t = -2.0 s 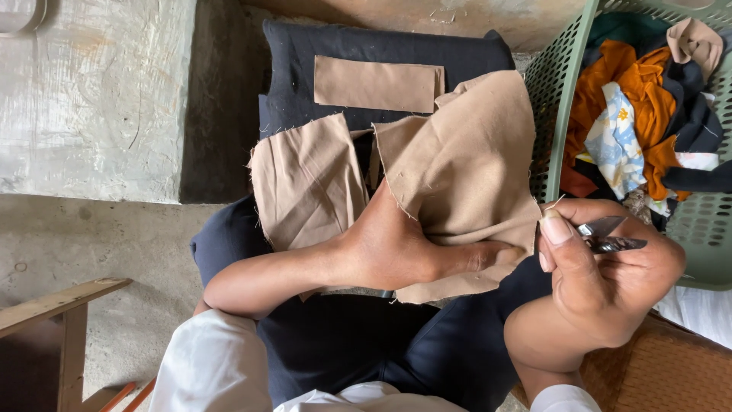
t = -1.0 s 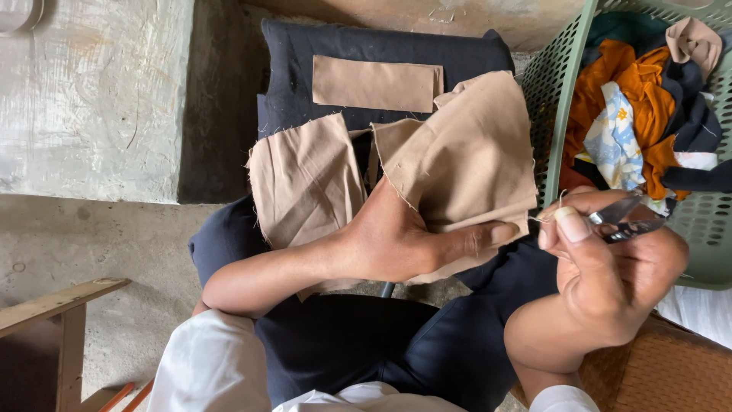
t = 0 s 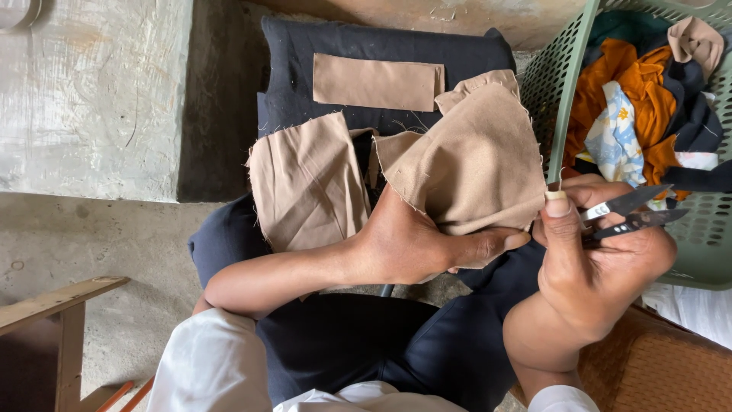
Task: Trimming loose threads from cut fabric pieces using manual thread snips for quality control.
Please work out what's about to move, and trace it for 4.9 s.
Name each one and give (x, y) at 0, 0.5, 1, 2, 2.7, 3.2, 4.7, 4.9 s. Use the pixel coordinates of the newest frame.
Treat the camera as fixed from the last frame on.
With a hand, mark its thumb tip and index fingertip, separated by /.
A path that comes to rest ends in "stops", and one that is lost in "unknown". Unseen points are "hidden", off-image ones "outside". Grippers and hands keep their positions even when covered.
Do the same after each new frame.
curved beige fabric piece: (471, 174) (474, 177) (454, 167) (450, 163) (493, 160) (485, 136) (450, 169) (446, 164)
black metal thread snips: (618, 216) (700, 226) (603, 237) (591, 237) (680, 197) (642, 142) (629, 177) (625, 174)
left hand: (517, 239)/(513, 205) (511, 241)/(508, 172) (505, 224)/(513, 200) (503, 220)/(492, 205) (437, 110)/(434, 36) (437, 84)/(437, 75) (362, 130)/(361, 118) (362, 122)/(365, 105)
right hand: (555, 190)/(557, 207) (649, 183)/(662, 199) (532, 234)/(545, 206) (531, 215)/(532, 233) (618, 197)/(636, 204) (593, 135)/(590, 142) (567, 155)/(578, 123) (568, 153)/(573, 123)

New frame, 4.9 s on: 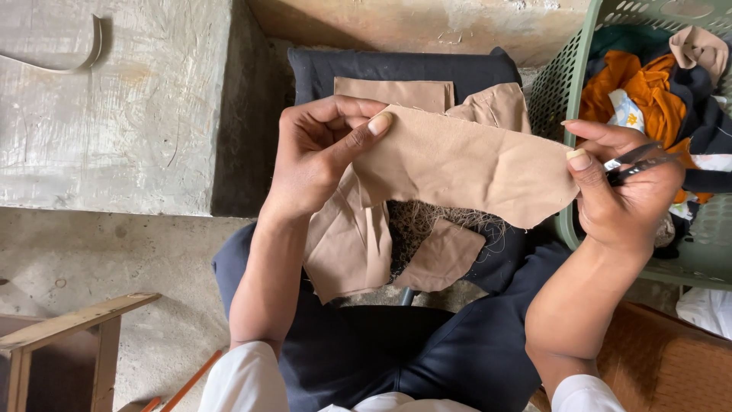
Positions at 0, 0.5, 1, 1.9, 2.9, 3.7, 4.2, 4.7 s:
curved beige fabric piece: (460, 162) (431, 149) (452, 146) (397, 165) (437, 190) (445, 193) (450, 195) (430, 179)
black metal thread snips: (629, 166) (556, 175) (535, 130) (530, 199) (555, 195) (579, 173) (617, 166) (541, 211)
left hand: (384, 125)/(386, 111) (381, 103)/(390, 99) (384, 131)/(476, 159) (449, 192)/(437, 193) (481, 237)/(457, 168) (494, 239)/(467, 146) (491, 237)/(461, 146) (481, 212)/(471, 193)
right hand: (573, 149)/(577, 123) (515, 175)/(514, 170) (494, 130)/(483, 145) (488, 206)/(482, 183) (501, 181)/(506, 194) (534, 162)/(526, 177) (555, 148)/(551, 160) (483, 233)/(522, 237)

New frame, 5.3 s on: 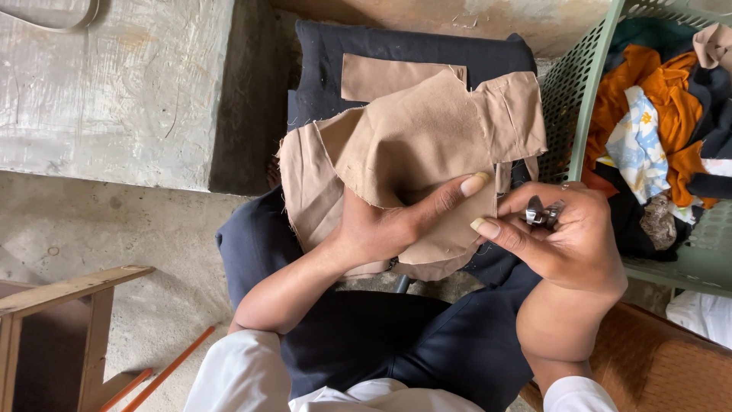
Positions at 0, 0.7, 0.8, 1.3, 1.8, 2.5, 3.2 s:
curved beige fabric piece: (423, 158) (448, 184) (449, 183) (447, 179) (458, 184) (460, 184) (444, 173)
black metal thread snips: (542, 214) (578, 198) (578, 198) (599, 181) (605, 170) (622, 167) (624, 164)
left hand: (467, 192)/(468, 168) (499, 215)/(485, 214) (498, 216)/(496, 195) (492, 234)/(476, 171) (498, 234)/(489, 173) (501, 240)/(484, 140) (488, 208)/(471, 154)
right hand: (482, 226)/(498, 227) (521, 188)/(520, 194) (522, 187)/(520, 194) (547, 176)/(535, 183) (554, 161)/(542, 173) (571, 154)/(559, 171) (597, 167)/(564, 165)

